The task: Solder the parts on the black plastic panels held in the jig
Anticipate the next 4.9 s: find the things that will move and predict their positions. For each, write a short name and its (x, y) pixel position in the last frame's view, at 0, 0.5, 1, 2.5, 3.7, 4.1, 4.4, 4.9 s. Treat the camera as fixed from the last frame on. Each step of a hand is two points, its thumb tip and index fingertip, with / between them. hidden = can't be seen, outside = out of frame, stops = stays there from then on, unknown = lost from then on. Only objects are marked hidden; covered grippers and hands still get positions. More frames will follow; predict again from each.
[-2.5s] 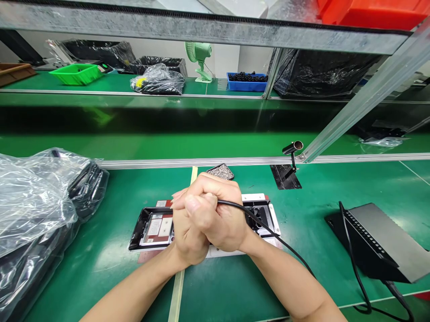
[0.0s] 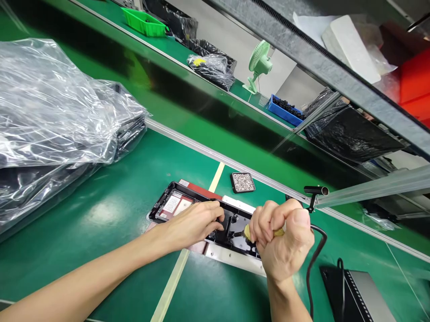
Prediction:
yellow-handled soldering iron with black cord: (259, 233) (256, 233) (252, 232) (265, 231) (267, 214) (274, 212) (287, 193) (291, 198)
left hand: (221, 224)/(219, 225) (221, 220)/(217, 226) (222, 221)/(216, 227) (222, 221)/(215, 226) (221, 221)/(216, 226) (230, 209)/(222, 216) (294, 191)/(283, 205) (310, 193)/(301, 206)
right hand: (294, 205)/(278, 231) (293, 205)/(277, 232) (296, 204)/(276, 232) (306, 208)/(297, 237) (301, 187)/(288, 214) (291, 183)/(277, 206) (284, 179)/(265, 165) (276, 184)/(272, 159)

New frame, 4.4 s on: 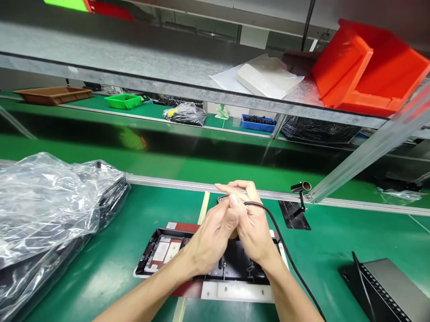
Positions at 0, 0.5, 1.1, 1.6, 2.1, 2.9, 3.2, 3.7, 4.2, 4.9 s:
left hand: (235, 207)/(247, 219) (256, 202)/(259, 215) (245, 199)/(247, 216) unknown
right hand: (233, 197)/(218, 190) (226, 203)/(220, 183) (224, 205)/(210, 205) (220, 204)/(209, 202) (220, 204)/(209, 204) stops

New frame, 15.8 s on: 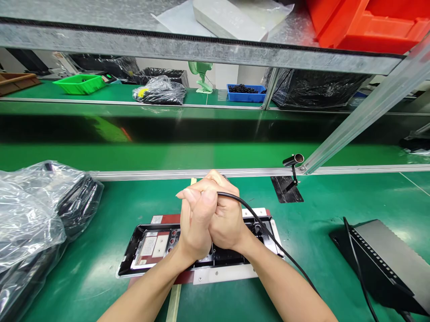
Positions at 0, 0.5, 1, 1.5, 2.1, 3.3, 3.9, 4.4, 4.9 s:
right hand: (186, 197)/(180, 202) (189, 195)/(180, 202) (187, 196)/(180, 201) (185, 198)/(179, 195) (183, 198)/(179, 193) (184, 198)/(180, 203) stops

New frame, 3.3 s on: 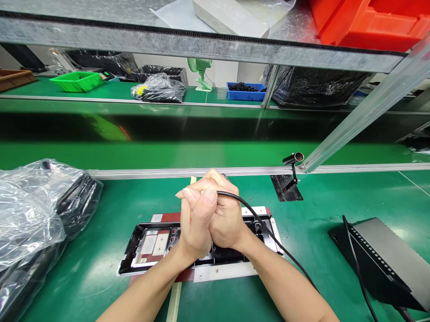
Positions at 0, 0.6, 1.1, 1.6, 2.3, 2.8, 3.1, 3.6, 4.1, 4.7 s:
yellow-handled soldering iron with black cord: (217, 195) (217, 195) (217, 195) (217, 195) (218, 195) (219, 195) (221, 195) (205, 216) (198, 221) (196, 222)
left hand: (210, 191)/(226, 203) (210, 190)/(227, 202) (213, 190)/(234, 201) (210, 191)/(228, 203) (213, 192)/(230, 203) (216, 189)/(226, 202) (210, 191)/(231, 199) (191, 207)/(195, 220) (202, 230)/(201, 233) (201, 228)/(200, 232)
right hand: (184, 197)/(181, 202) (186, 197)/(181, 201) (186, 197)/(181, 201) (187, 197)/(182, 201) (188, 197)/(182, 194) (189, 196)/(180, 202) (193, 194)/(179, 193) (198, 190)/(190, 216) (205, 188)/(206, 213) (204, 183)/(209, 212)

